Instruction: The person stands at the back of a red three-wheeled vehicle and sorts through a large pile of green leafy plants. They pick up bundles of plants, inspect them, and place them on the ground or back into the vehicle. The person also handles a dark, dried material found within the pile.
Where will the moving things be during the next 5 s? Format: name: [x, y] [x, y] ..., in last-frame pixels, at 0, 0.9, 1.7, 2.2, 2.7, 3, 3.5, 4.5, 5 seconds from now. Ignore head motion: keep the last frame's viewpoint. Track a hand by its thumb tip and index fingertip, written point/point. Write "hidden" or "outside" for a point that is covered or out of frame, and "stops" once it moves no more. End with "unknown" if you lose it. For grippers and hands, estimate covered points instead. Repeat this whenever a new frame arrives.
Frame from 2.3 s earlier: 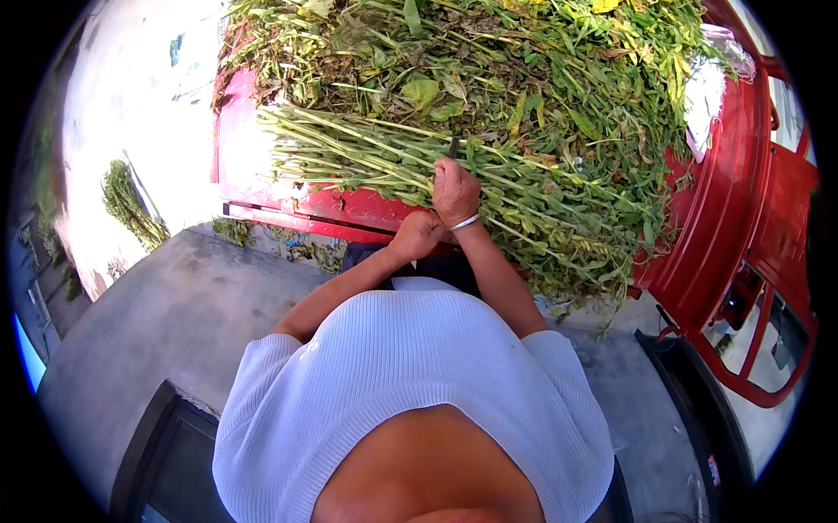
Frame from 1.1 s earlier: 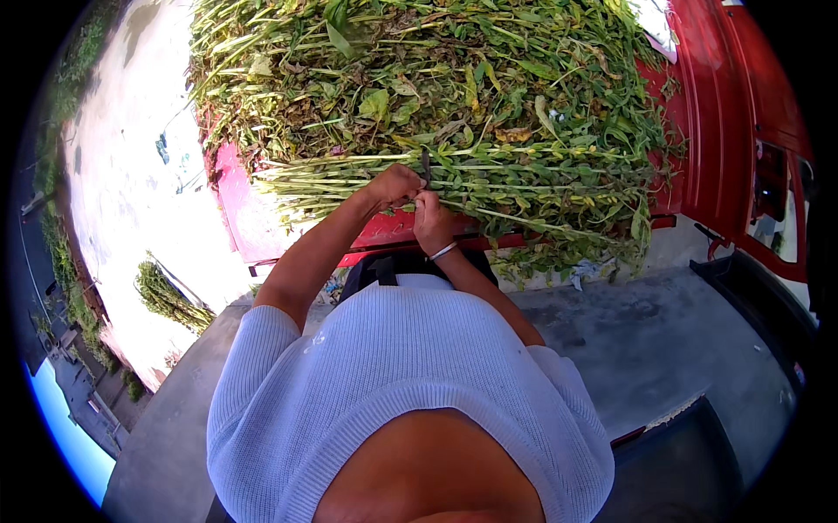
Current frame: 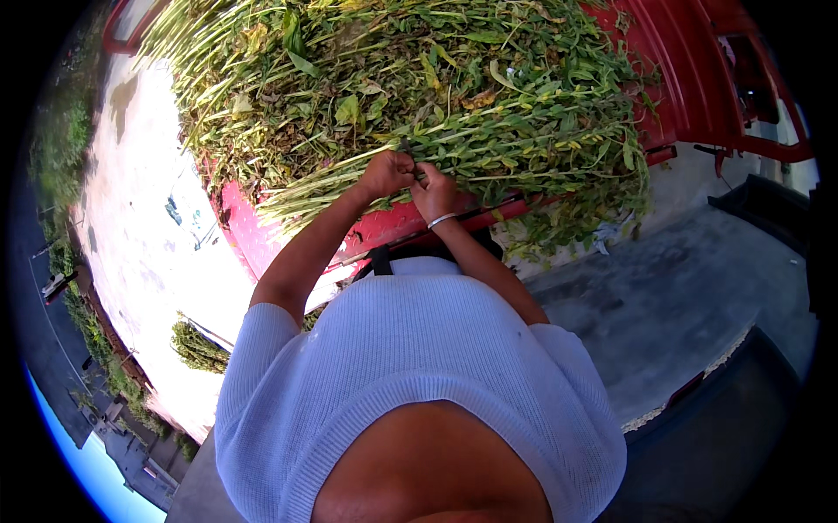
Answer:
dark brown tying strip: [414, 165] [412, 159] [415, 158] [415, 159] [413, 156] [413, 155] [395, 159] [407, 158] [409, 159]
left hand: [410, 180]/[404, 178] [415, 174]/[409, 170] [419, 168]/[421, 171] [418, 170]/[419, 173] [413, 169]/[418, 170] [415, 173]/[418, 173] [381, 156]/[379, 159] [402, 166]/[404, 161] [405, 170]/[404, 163]
right hand: [414, 181]/[418, 167] [424, 177]/[421, 161] [419, 180]/[418, 171] [425, 180]/[430, 184] [419, 173]/[427, 170] [423, 177]/[425, 171] [440, 195]/[442, 194] [405, 168]/[416, 169] [412, 175]/[418, 174]

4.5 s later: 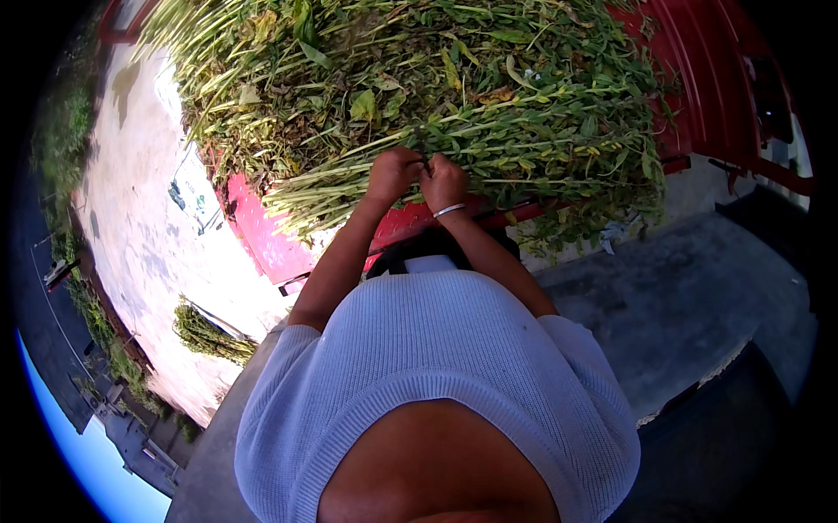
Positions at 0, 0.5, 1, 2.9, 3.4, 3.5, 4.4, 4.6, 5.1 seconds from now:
bundle of green sesame stalks: [456, 148] [460, 153] [461, 153] [470, 159] [476, 162] [477, 159] [466, 159] stops
dark brown tying strip: [423, 157] [425, 158] [427, 162] [434, 179] [436, 187] [432, 183] [431, 183] [429, 178] [434, 171]
left hand: [418, 165]/[420, 160] [420, 168]/[420, 161] [421, 172]/[422, 168] [428, 173]/[429, 175] [433, 162]/[425, 170] [430, 153]/[422, 164] [424, 163]/[424, 176] [427, 166]/[424, 174] [429, 183]/[428, 178]
right hand: [421, 166]/[431, 169] [427, 175]/[434, 174] [427, 170]/[432, 165] [439, 199]/[441, 199] [442, 211]/[441, 210] [436, 211]/[435, 207] [438, 189]/[438, 194] [439, 182]/[439, 187] [443, 168]/[442, 164]

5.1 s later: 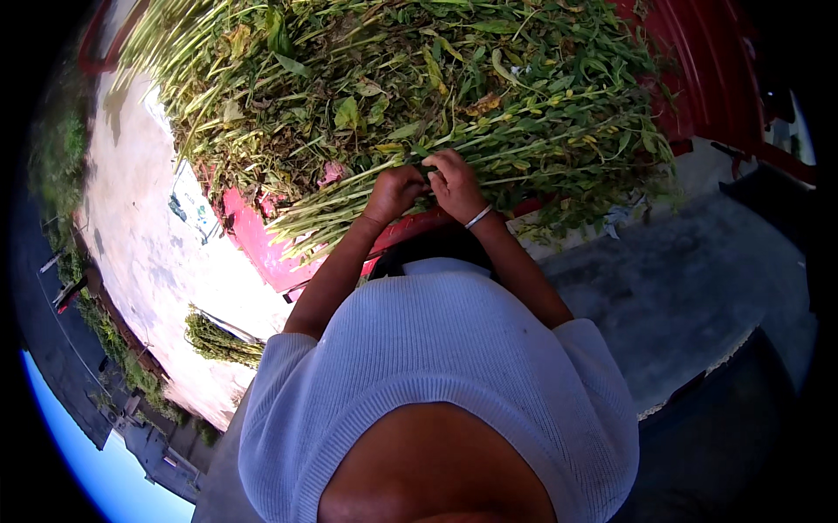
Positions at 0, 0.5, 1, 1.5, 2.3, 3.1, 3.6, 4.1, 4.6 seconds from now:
bundle of green sesame stalks: [461, 157] [462, 158] [466, 153] [457, 155] [465, 162] [501, 159] [464, 120] [459, 130] [458, 129]
dark brown tying strip: [424, 175] [421, 181] [426, 174] [421, 183] [420, 183] [395, 276] [418, 142] stops
left hand: [421, 186]/[419, 181] [419, 189]/[416, 186] [417, 182]/[417, 180] [412, 184]/[412, 178] [417, 194]/[414, 134] [402, 322]/[400, 275] [399, 187]/[393, 153] [400, 192]/[383, 149] [403, 192]/[379, 142]
right hand: [433, 173]/[432, 169] [429, 190]/[433, 192] [428, 178]/[425, 168] [434, 183]/[434, 181] [476, 205]/[469, 192] [524, 143]/[463, 125] [506, 141]/[498, 134] [467, 155]/[445, 133] [546, 113]/[557, 117]

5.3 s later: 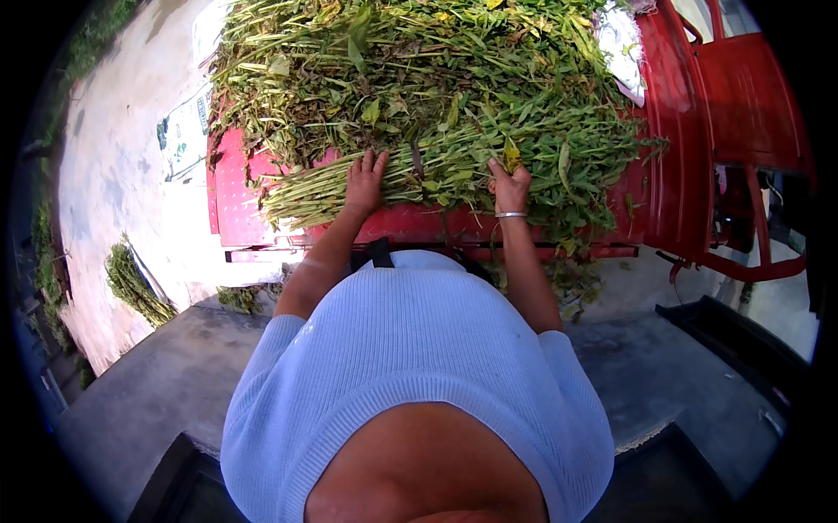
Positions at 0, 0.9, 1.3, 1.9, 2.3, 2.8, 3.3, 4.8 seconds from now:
yellowed leaves: [511, 154] [523, 207] [552, 210] [561, 186] [535, 173] [648, 277] hidden hidden
right hand: [486, 164]/[491, 158] [511, 211]/[517, 207] [536, 205]/[537, 203] [571, 189]/[563, 192] [541, 179]/[554, 173] [629, 290]/[645, 295] [504, 132]/[509, 131] [568, 228]/[568, 235]

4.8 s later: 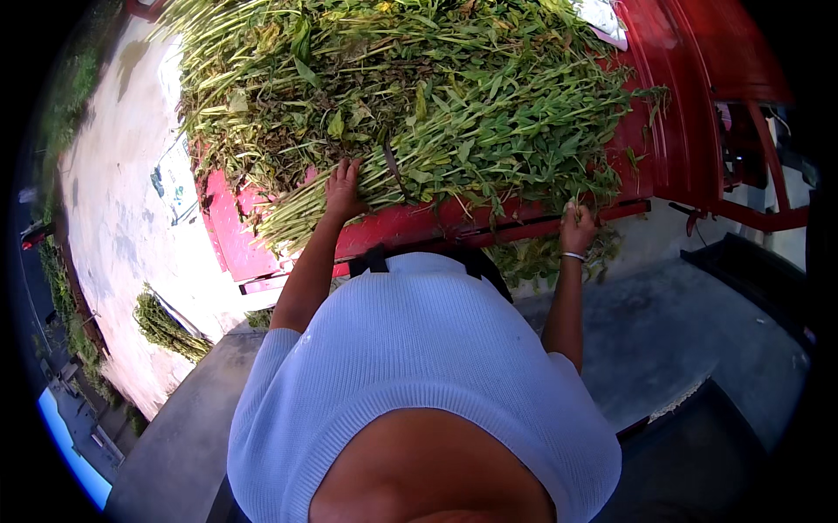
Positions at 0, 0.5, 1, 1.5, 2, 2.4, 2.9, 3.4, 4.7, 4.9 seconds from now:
bundle of green sesame stalks: [426, 157] [427, 160] [432, 161] [432, 170] [399, 184] [204, 272] [126, 290] [93, 301] [150, 340] [163, 333]
dark brown tying strip: [392, 163] [392, 163] [392, 163] [399, 185] [413, 221] [198, 307] [122, 309] [95, 319] [149, 349] [162, 342]
left hand: [366, 208]/[359, 157] [373, 212]/[362, 160] [377, 209]/[361, 160] [407, 195]/[390, 154] [385, 254]/[353, 213] [189, 367]/[127, 359] [156, 351]/[124, 338] [122, 348]/[108, 347] [163, 356]/[163, 360] [176, 345]/[176, 349]
right hand: [565, 200]/[567, 206] [407, 182]/[415, 180] [530, 271]/[546, 245] [457, 195]/[425, 194] [463, 177]/[441, 161] [277, 217]/[278, 184] [145, 260]/[151, 244] [95, 280]/[101, 277] [148, 330]/[154, 329] [160, 324]/[166, 324]

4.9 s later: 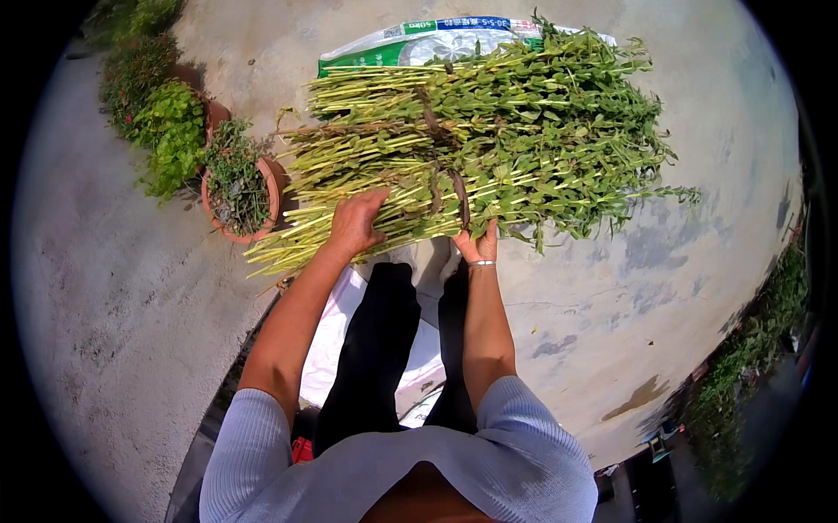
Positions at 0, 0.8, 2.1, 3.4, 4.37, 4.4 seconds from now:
bundle of green sesame stalks: [474, 199] [469, 168] [463, 185] [463, 124] [475, 125] [474, 127]
dark brown tying strip: [461, 197] [457, 162] [450, 178] [445, 121] [449, 129] [444, 132]
left hand: [380, 237]/[386, 191] [386, 183]/[392, 153] [387, 203]/[390, 176] [387, 151]/[394, 135] [401, 181]/[394, 151] [399, 191]/[389, 155]
right hand: [495, 218]/[476, 202] [488, 192]/[468, 174] [488, 219]/[494, 202] [496, 142]/[499, 135] [526, 133]/[543, 151] [525, 137]/[541, 156]

